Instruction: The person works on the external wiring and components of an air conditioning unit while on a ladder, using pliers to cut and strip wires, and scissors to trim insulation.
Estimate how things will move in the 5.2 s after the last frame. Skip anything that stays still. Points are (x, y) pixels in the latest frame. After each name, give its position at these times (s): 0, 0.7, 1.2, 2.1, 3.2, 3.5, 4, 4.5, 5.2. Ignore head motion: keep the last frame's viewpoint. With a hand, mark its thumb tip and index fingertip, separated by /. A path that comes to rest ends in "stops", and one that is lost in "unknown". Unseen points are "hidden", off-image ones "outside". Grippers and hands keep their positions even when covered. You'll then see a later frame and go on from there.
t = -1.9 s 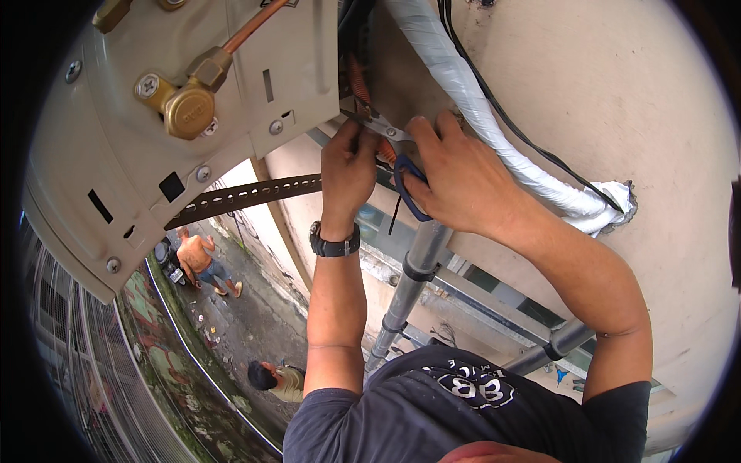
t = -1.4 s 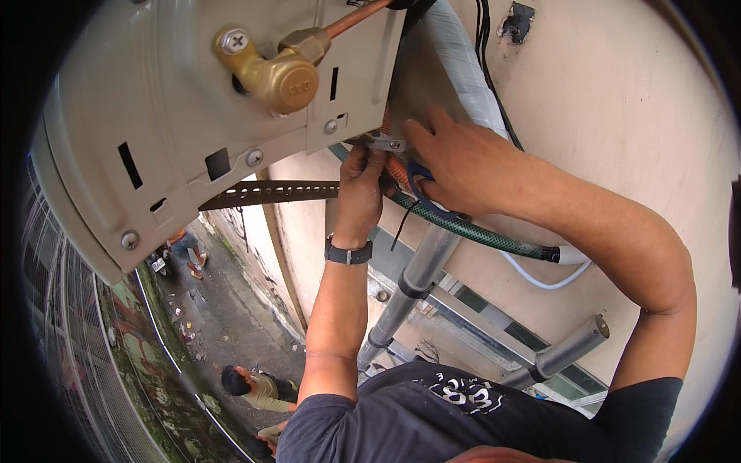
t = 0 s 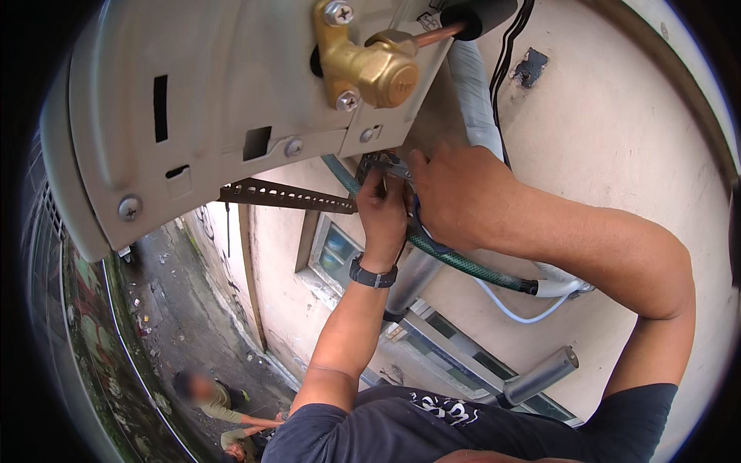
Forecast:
blue-handled scissors: (406, 179) (415, 192) (412, 176) (424, 178) (435, 191) (442, 203) (421, 206) (427, 210) (407, 191)
orange corrugated wire conduit: hidden (387, 126) (388, 142) (388, 143) (387, 157) (388, 146) (388, 128) (391, 135) (389, 140)
left hand: (396, 172)/(403, 165) (385, 167)/(391, 168) (380, 167)/(389, 170) (392, 163)/(398, 158) (403, 162)/(398, 165) (389, 166)/(394, 161) (388, 171)/(392, 172) (401, 177)/(406, 164) (413, 190)/(407, 168)
right hand: (434, 205)/(433, 173) (427, 217)/(436, 181) (441, 177)/(413, 149) (445, 188)/(438, 156) (427, 195)/(451, 180) (433, 217)/(457, 189) (426, 229)/(445, 202) (432, 227)/(452, 213) (411, 200)/(421, 226)

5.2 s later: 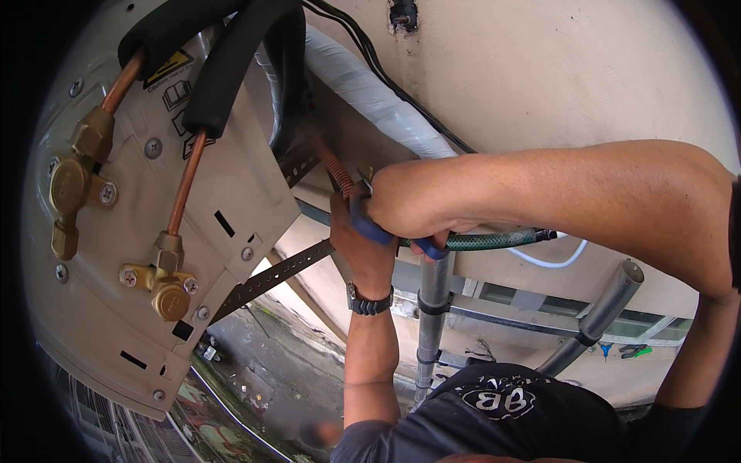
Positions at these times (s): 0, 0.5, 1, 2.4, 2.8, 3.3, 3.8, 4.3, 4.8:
blue-handled scissors: (368, 218) (371, 216) (365, 212) (398, 210) (387, 200) (396, 215) (396, 206) (410, 221) (410, 220)
orange corrugated wire conduit: (337, 171) (327, 174) (335, 178) (334, 164) (327, 161) (330, 158) (328, 161) (333, 166) (340, 167)
left hand: (385, 200)/(368, 185) (332, 209)/(340, 199) (331, 210)/(344, 197) (378, 196)/(363, 183) (375, 184)/(352, 186) (376, 204)/(357, 180) (376, 189)/(359, 185) (362, 196)/(365, 191) (381, 194)/(369, 179)
right hand: (375, 225)/(401, 239) (394, 214)/(370, 189) (384, 214)/(366, 187) (411, 228)/(409, 188) (395, 219)/(402, 180) (405, 232)/(412, 191) (398, 222)/(408, 184) (407, 245)/(427, 199) (412, 236)/(436, 208)

